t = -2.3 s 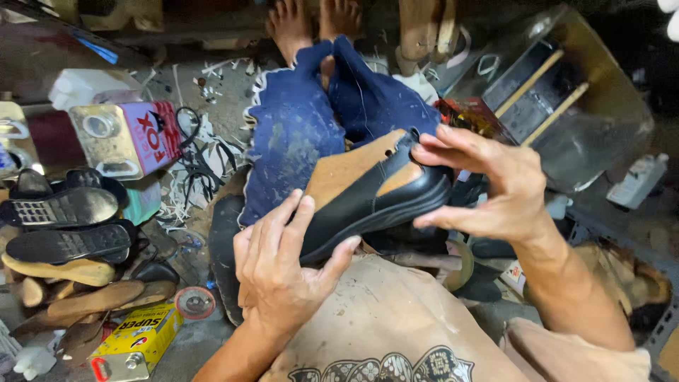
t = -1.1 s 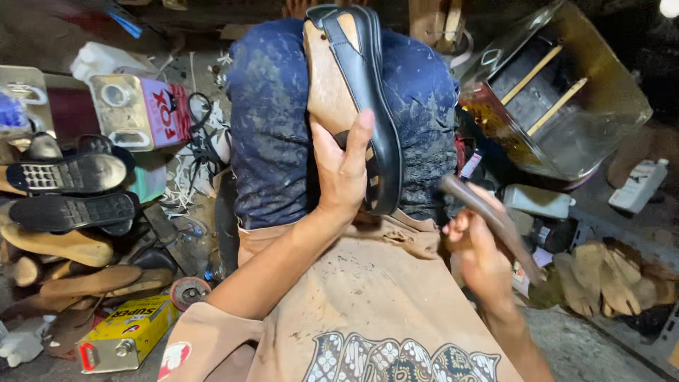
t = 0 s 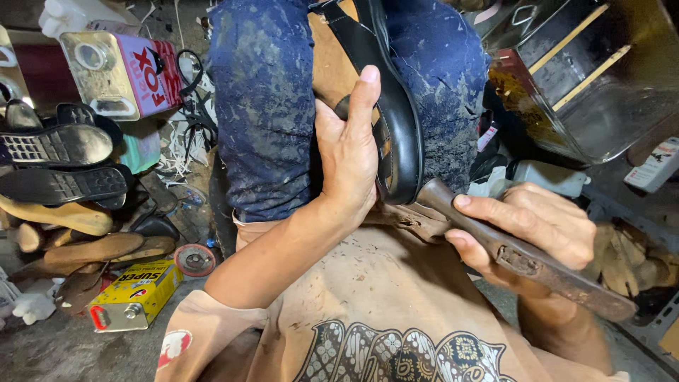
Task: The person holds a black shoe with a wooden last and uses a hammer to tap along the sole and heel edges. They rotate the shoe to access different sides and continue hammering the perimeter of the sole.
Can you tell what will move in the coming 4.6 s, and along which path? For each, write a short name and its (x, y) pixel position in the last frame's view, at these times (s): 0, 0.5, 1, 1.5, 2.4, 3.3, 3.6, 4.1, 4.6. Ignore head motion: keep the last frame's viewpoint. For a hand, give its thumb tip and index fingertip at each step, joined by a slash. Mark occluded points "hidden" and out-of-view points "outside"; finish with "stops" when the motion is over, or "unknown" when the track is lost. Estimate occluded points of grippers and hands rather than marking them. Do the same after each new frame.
cobbler's hammer: (520, 255) (523, 243) (526, 253) (526, 224) (567, 227) (531, 240) (518, 233) (535, 219) (533, 189)
left hand: (365, 78)/(329, 55) (371, 88)/(315, 69) (376, 96)/(315, 70) (382, 104)/(313, 77) (382, 105)/(343, 72) (380, 110)/(352, 70) (384, 109)/(351, 68) (382, 118)/(351, 79) (393, 123)/(361, 89)
right hand: (452, 230)/(460, 205) (450, 231)/(459, 207) (455, 228)/(461, 205) (455, 220)/(459, 199) (486, 217)/(492, 187) (460, 221)/(466, 194) (459, 207)/(464, 190) (459, 202)/(468, 176) (456, 179)/(465, 169)

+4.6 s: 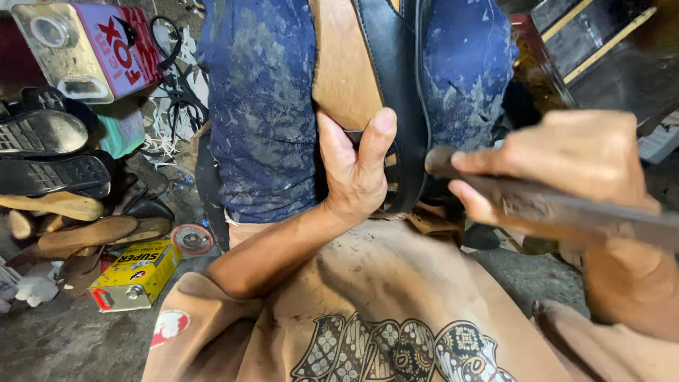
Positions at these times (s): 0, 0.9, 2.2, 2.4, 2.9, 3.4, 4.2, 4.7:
black shoe on wooden last: (377, 83) (380, 77) (376, 121) (379, 123) (377, 126) (386, 122) (383, 122) (377, 146)
cobbler's hammer: (536, 206) (528, 182) (539, 241) (528, 243) (514, 215) (527, 208) (552, 156) (517, 225)
left hand: (384, 123)/(349, 79) (382, 125)/(351, 78) (354, 174)/(337, 117) (355, 176)/(338, 121) (357, 179)/(336, 124) (362, 180)/(339, 124) (368, 181)/(341, 125) (365, 117)/(353, 70)
right hand: (453, 190)/(463, 177) (449, 177)/(459, 158) (464, 222)/(477, 190) (453, 222)/(464, 191) (427, 211)/(435, 192) (437, 197)/(447, 179) (452, 159)/(462, 136) (459, 188)/(474, 163)

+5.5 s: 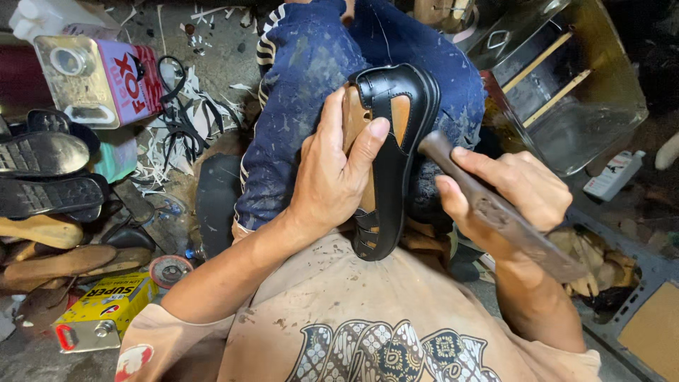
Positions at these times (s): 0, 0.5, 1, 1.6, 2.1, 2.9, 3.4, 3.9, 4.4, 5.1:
black shoe on wooden last: (386, 154) (384, 148) (391, 139) (391, 134) (390, 135) (433, 111) (433, 104) (428, 104) (441, 122) (428, 111)
cobbler's hammer: (496, 212) (509, 188) (524, 171) (529, 159) (547, 117) (618, 214) (557, 198) (569, 151) (554, 222) (561, 177)
left hand: (379, 128)/(362, 99) (388, 133)/(355, 87) (392, 129)/(360, 87) (395, 134)/(364, 85) (395, 136)/(369, 86) (426, 123)/(422, 75) (430, 114)/(420, 78) (428, 117)/(420, 86) (413, 110)/(423, 108) (413, 116)/(419, 114)
right hand: (443, 181)/(456, 163) (447, 166)/(457, 147) (456, 152)/(466, 137) (460, 132)/(474, 122) (467, 118)/(470, 94) (553, 181)/(566, 155) (491, 161)/(513, 142) (489, 150)/(494, 131) (489, 187)/(507, 166) (483, 163)/(490, 145)

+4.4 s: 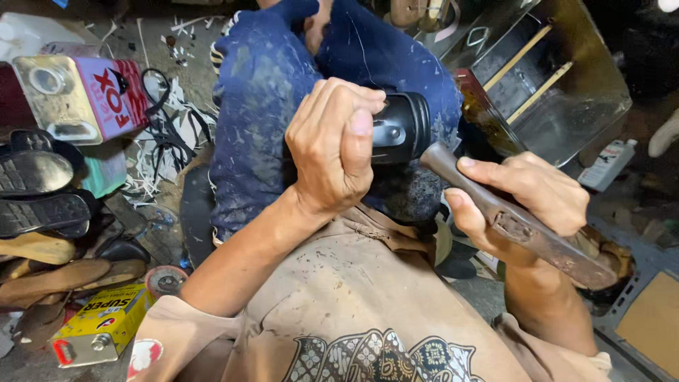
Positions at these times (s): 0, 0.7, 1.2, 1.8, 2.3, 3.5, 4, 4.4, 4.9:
black shoe on wooden last: (390, 129) (382, 118) (390, 130) (380, 118) (378, 114) (356, 99) (354, 102) (360, 95) (360, 94)
cobbler's hammer: (515, 223) (515, 179) (522, 213) (509, 205) (509, 146) (483, 229) (483, 193) (480, 228) (481, 220)
left hand: (355, 119)/(376, 115) (363, 124)/(377, 121) (376, 157)/(388, 145) (375, 155)/(387, 140) (371, 153)/(384, 137) (336, 99)/(341, 89) (337, 106)/(323, 89) (349, 102)/(334, 73) (345, 104)/(330, 74)
right hand: (451, 190)/(468, 168) (441, 166)/(449, 148) (450, 198)/(457, 177) (446, 179)/(455, 160) (436, 165)/(438, 146) (435, 198)/(454, 182) (419, 173)/(433, 166) (427, 199)/(441, 184) (430, 187)/(448, 175)

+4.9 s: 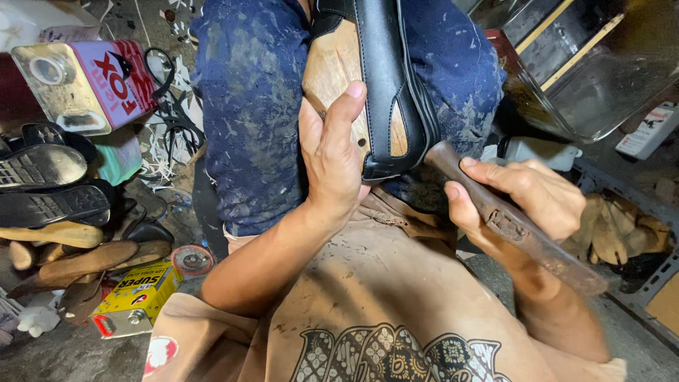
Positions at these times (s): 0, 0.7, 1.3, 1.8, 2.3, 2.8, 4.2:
black shoe on wooden last: (371, 80) (381, 85) (378, 83) (381, 86) (387, 77) (387, 77) (375, 178)
cobbler's hammer: (509, 223) (518, 224) (516, 205) (522, 213) (517, 196) (528, 189) (497, 292)
left hand: (354, 94)/(337, 56) (370, 99)/(356, 54) (370, 99)/(356, 55) (369, 105)/(364, 76) (379, 105)/(348, 53) (374, 108)/(341, 41) (368, 167)/(351, 108)
right hand: (451, 185)/(472, 172) (451, 196)/(466, 175) (453, 172)/(467, 157) (450, 192)/(463, 167) (451, 167)/(472, 151) (453, 168)/(470, 143) (434, 268)/(449, 243)

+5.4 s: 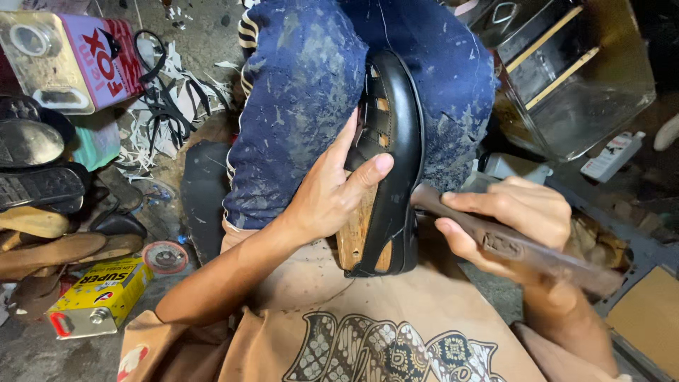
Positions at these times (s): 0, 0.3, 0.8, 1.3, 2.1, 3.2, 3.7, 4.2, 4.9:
black shoe on wooden last: (382, 168) (384, 169) (381, 167) (383, 161) (385, 154) (385, 156) (392, 163) stops
cobbler's hammer: (505, 244) (496, 243) (494, 244) (509, 217) (489, 240) (512, 225) (525, 236) (518, 229) (549, 210)
left hand: (385, 162)/(366, 106) (388, 162)/(367, 105) (386, 152)/(373, 94) (392, 153)/(371, 97) (400, 155)/(371, 86) (400, 145)/(374, 80) (413, 154)/(400, 91) (407, 149)/(392, 82) (411, 154)/(395, 81)
right hand: (437, 222)/(449, 204) (431, 229)/(436, 208) (448, 217)/(461, 198) (439, 203)/(451, 188) (443, 204)/(454, 190) (455, 195)/(467, 179) (456, 220)/(463, 198) (464, 200)/(478, 180) (474, 193)/(489, 163)

